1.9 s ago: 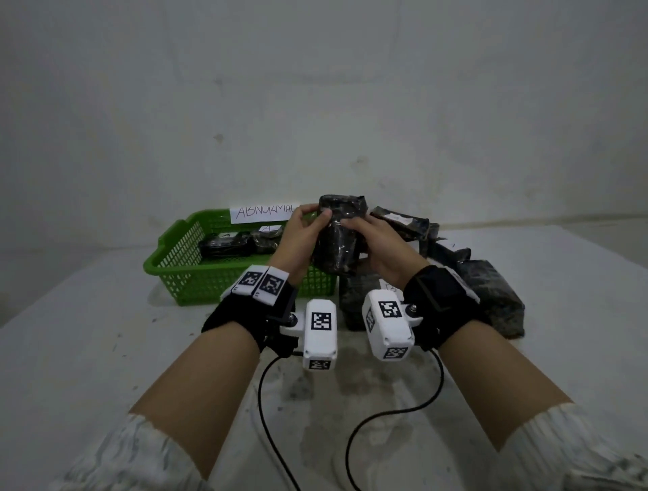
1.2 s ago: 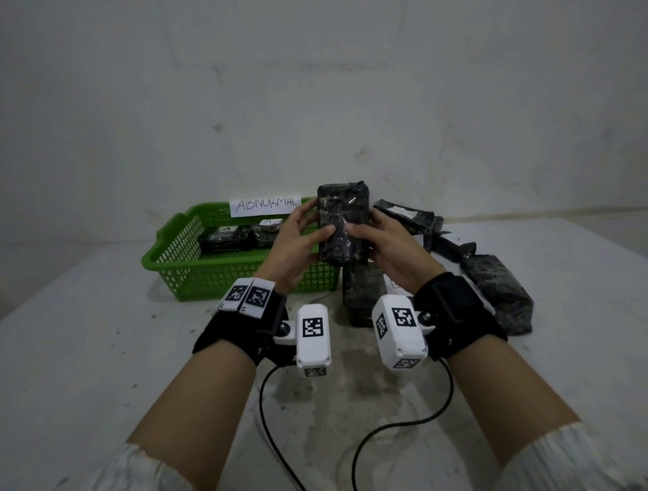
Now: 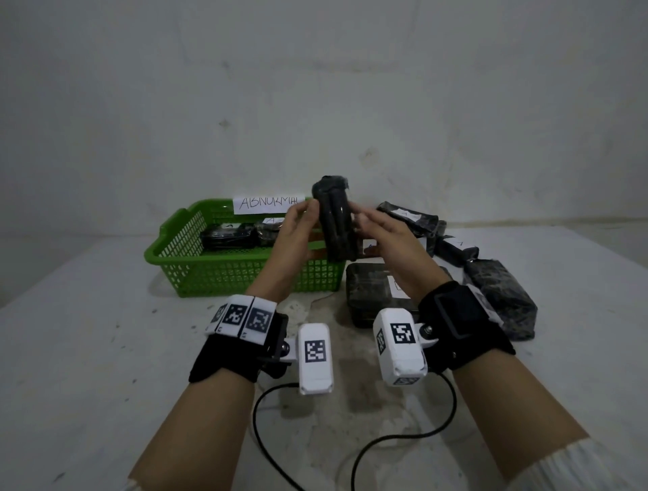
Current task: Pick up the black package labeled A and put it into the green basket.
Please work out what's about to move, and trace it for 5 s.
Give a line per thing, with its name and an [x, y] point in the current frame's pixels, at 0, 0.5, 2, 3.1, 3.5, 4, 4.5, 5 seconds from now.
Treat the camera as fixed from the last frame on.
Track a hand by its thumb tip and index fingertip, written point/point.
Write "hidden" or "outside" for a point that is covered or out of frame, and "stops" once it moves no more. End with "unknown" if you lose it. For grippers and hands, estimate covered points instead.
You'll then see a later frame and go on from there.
black wrapped package with long label A: [335, 218] [337, 237] [338, 233] [345, 242] [342, 239] [343, 237] [340, 248] [341, 247]
left hand: [318, 203]/[323, 205] [323, 222]/[331, 209] [323, 227]/[317, 199] [338, 237]/[329, 206] [339, 249]/[328, 208] [316, 224]/[330, 219] [343, 235]/[337, 216] [336, 234]/[342, 217]
right hand: [357, 215]/[343, 199] [352, 215]/[345, 210] [349, 219]/[344, 208] [338, 236]/[343, 202] [337, 249]/[345, 200] [353, 224]/[360, 203] [351, 214]/[352, 197] [342, 233]/[346, 202]

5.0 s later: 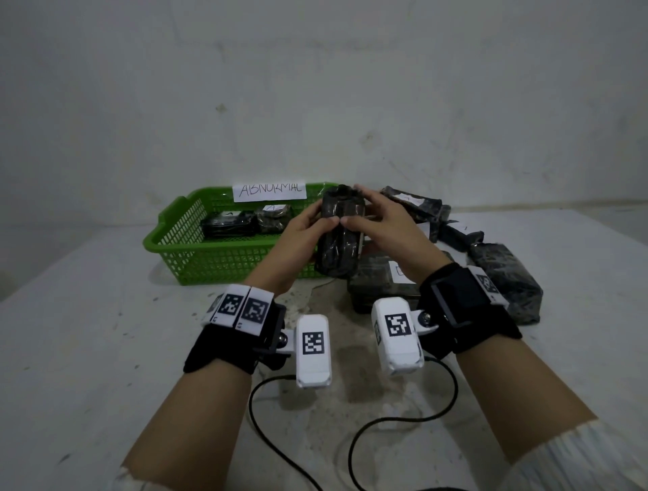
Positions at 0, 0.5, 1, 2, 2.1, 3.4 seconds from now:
black wrapped package with long label A: [340, 231] [340, 222] [329, 210] [343, 233] [341, 231] [351, 208]
left hand: [334, 218]/[341, 200] [336, 233]/[342, 201] [316, 203]/[316, 184] [328, 246]/[334, 191] [330, 247]/[339, 201] [354, 217]/[350, 180]
right hand: [340, 217]/[345, 185] [336, 231]/[356, 179] [321, 233]/[323, 182] [350, 196]/[357, 164] [347, 192]/[349, 167] [368, 169]/[346, 191]

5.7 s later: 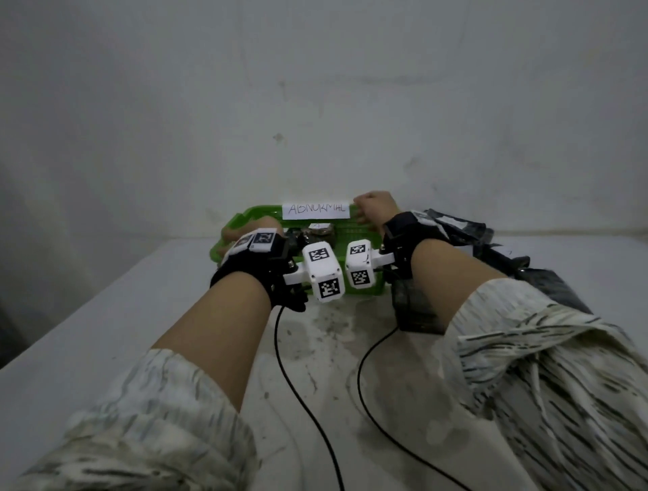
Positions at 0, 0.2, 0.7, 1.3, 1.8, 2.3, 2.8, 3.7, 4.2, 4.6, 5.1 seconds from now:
small black package with large label A: hidden hidden hidden hidden [415, 231] [402, 237] [388, 241] [388, 226] [381, 245] [382, 246] [382, 241]
right hand: [357, 203]/[353, 208] [403, 223]/[402, 231] [426, 248]/[435, 233] [438, 252]/[446, 239] [413, 210]/[409, 219] [401, 207]/[387, 217] [386, 232]/[379, 222] [407, 211]/[396, 196] [389, 220]/[379, 218] [386, 233]/[381, 227] [382, 247]/[382, 231]

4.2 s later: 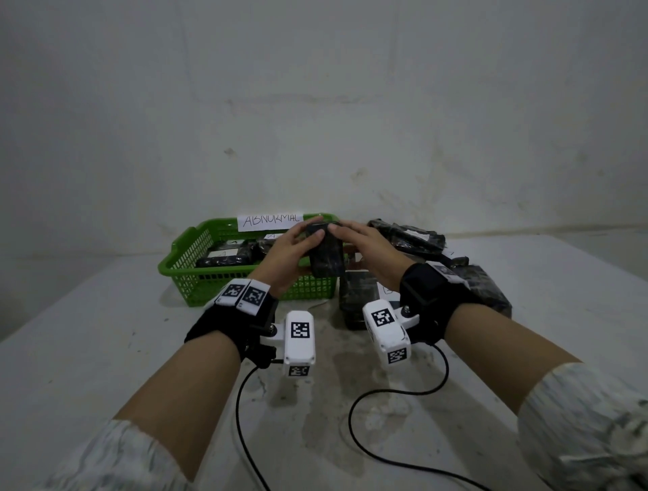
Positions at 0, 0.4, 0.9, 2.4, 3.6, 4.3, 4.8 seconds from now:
small black package with large label A: [326, 250] [328, 251] [328, 246] [328, 244] [329, 245] [324, 237] [325, 242]
left hand: [321, 231]/[324, 220] [322, 233]/[325, 220] [322, 255]/[316, 227] [323, 243]/[321, 235] [324, 232]/[328, 229] [305, 215]/[327, 228] [315, 229]/[327, 232]
right hand: [330, 226]/[323, 225] [329, 238]/[326, 234] [327, 252]/[329, 237] [323, 243]/[328, 224] [333, 226]/[325, 217] [318, 244]/[327, 205] [319, 246]/[316, 214]

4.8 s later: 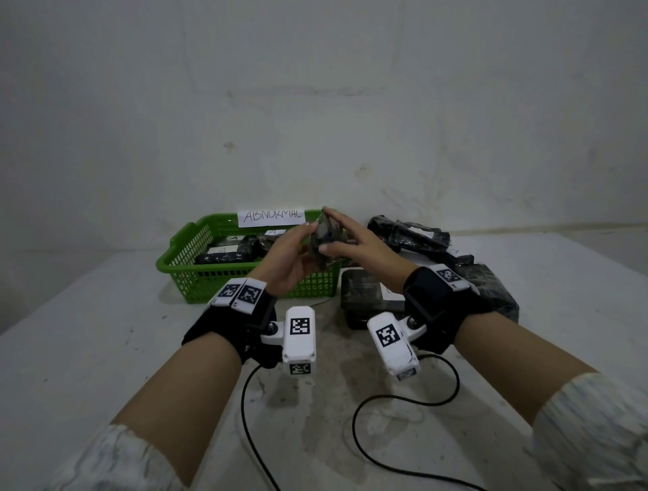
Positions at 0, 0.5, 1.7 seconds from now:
small black package with large label A: [326, 239] [333, 235] [309, 228]
left hand: [317, 225]/[328, 229] [331, 259]/[330, 217] [256, 233]/[261, 236]
right hand: [320, 244]/[318, 211] [337, 216]/[337, 220] [317, 220]/[329, 225]

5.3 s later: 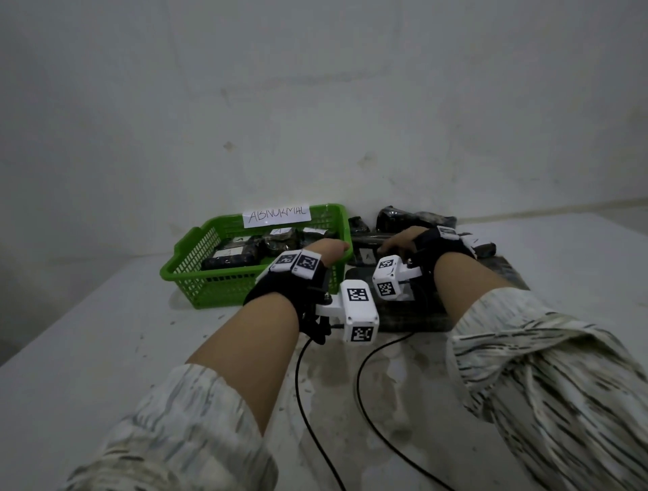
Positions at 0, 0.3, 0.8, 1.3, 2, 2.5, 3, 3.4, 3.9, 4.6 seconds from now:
black wrapped package with small label A: [371, 251] [393, 218] [364, 234] [354, 242] [350, 239] [347, 234] [349, 228] [354, 229] [335, 229] [344, 241]
left hand: [346, 248]/[338, 252] [346, 245]/[340, 250] [339, 217]/[334, 210] [347, 203]/[349, 189] [341, 223]/[338, 198] [340, 238]/[334, 206] [341, 240]/[335, 210] [344, 247]/[331, 212] [329, 199]/[349, 209] [335, 210]/[351, 213]
right hand: [377, 253]/[386, 257] [401, 199]/[408, 215] [374, 236]/[365, 239] [352, 203]/[340, 227] [342, 226]/[338, 224] [343, 231]/[338, 226] [344, 252]/[342, 216] [348, 265]/[347, 213] [360, 203]/[340, 205] [340, 207]/[345, 205]

